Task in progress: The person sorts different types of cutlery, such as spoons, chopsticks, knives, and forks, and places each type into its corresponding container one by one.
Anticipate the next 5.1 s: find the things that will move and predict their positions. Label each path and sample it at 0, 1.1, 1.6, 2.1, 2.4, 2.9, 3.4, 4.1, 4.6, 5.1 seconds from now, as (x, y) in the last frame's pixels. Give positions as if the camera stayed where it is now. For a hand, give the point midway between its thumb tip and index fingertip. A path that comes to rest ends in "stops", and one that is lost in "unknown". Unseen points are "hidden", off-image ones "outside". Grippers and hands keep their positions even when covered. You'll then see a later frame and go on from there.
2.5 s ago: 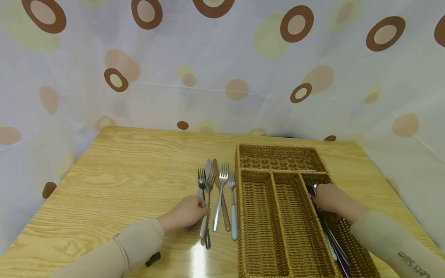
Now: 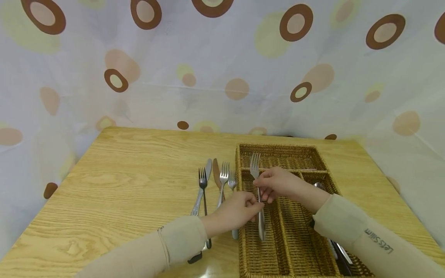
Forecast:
silver fork: (259, 196) (295, 227) stops
black fork: (206, 208) (204, 207) (205, 204) (204, 203) (204, 193) (212, 191) (225, 188) (249, 195) (265, 199) (290, 211)
left hand: (263, 207) (211, 226) (210, 215) (209, 209) (211, 202) (220, 200) (233, 199) (255, 205) (254, 207) (220, 208)
right hand: (261, 186) (290, 207) (287, 187) (287, 184) (285, 183) (282, 185) (274, 181) (256, 177) (265, 181) (286, 194)

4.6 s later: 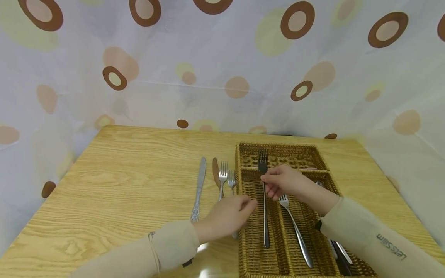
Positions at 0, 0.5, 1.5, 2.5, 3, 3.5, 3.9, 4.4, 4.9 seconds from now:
black fork: (265, 198) (290, 211) hidden (295, 235) (295, 235) (295, 235) (295, 235) (295, 235) hidden
large silver fork: (220, 195) (220, 195) (222, 195) (220, 186) (235, 187) (256, 192) (281, 202) (295, 219) (293, 227)
left hand: (255, 206) (220, 207) (225, 207) (226, 197) (240, 198) (260, 205) (235, 204) (235, 213) (236, 211)
right hand: (265, 181) (286, 194) unknown

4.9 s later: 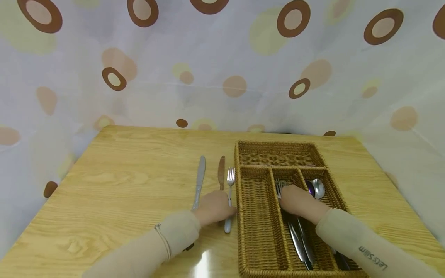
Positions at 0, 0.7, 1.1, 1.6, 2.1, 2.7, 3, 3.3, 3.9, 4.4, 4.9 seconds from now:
small fork with light blue handle: (230, 200) (225, 189) (226, 187) (232, 186) (253, 190) (279, 197) (285, 198) (289, 212) (294, 221) stops
copper table knife: (222, 191) (222, 191) (222, 191) (222, 191) (222, 191) (222, 191) (222, 191) (222, 191) (222, 189) (219, 185) (214, 182)
left hand: (235, 209) (230, 195) (229, 193) (235, 195) (254, 199) (252, 201) (214, 199) (223, 208) (226, 206) (224, 202) (221, 199)
right hand: (286, 203) (287, 185) (284, 185) (276, 180) (261, 179) (277, 186) (283, 187) (286, 201) (287, 202) (283, 191) (282, 189)

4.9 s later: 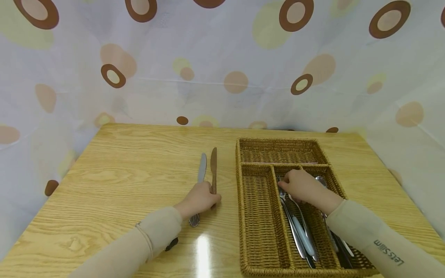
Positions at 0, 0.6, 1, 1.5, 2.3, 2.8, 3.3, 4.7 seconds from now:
copper table knife: (214, 180) (220, 174) (234, 178) (255, 182) (264, 204) (258, 221) (257, 225) (257, 226)
left hand: (222, 197) (229, 191) (243, 197) (263, 205) (220, 199) (203, 204) (204, 206) (212, 191)
right hand: (283, 187) (283, 180) (273, 173) (257, 177) (264, 197) (261, 211) (255, 204) (259, 190)

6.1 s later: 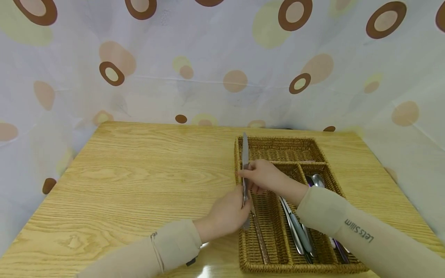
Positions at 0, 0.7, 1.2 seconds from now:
silver knife with ornate handle: (245, 180) (262, 208) hidden
left hand: (253, 197) (234, 188) unknown
right hand: (247, 176) (263, 198) unknown

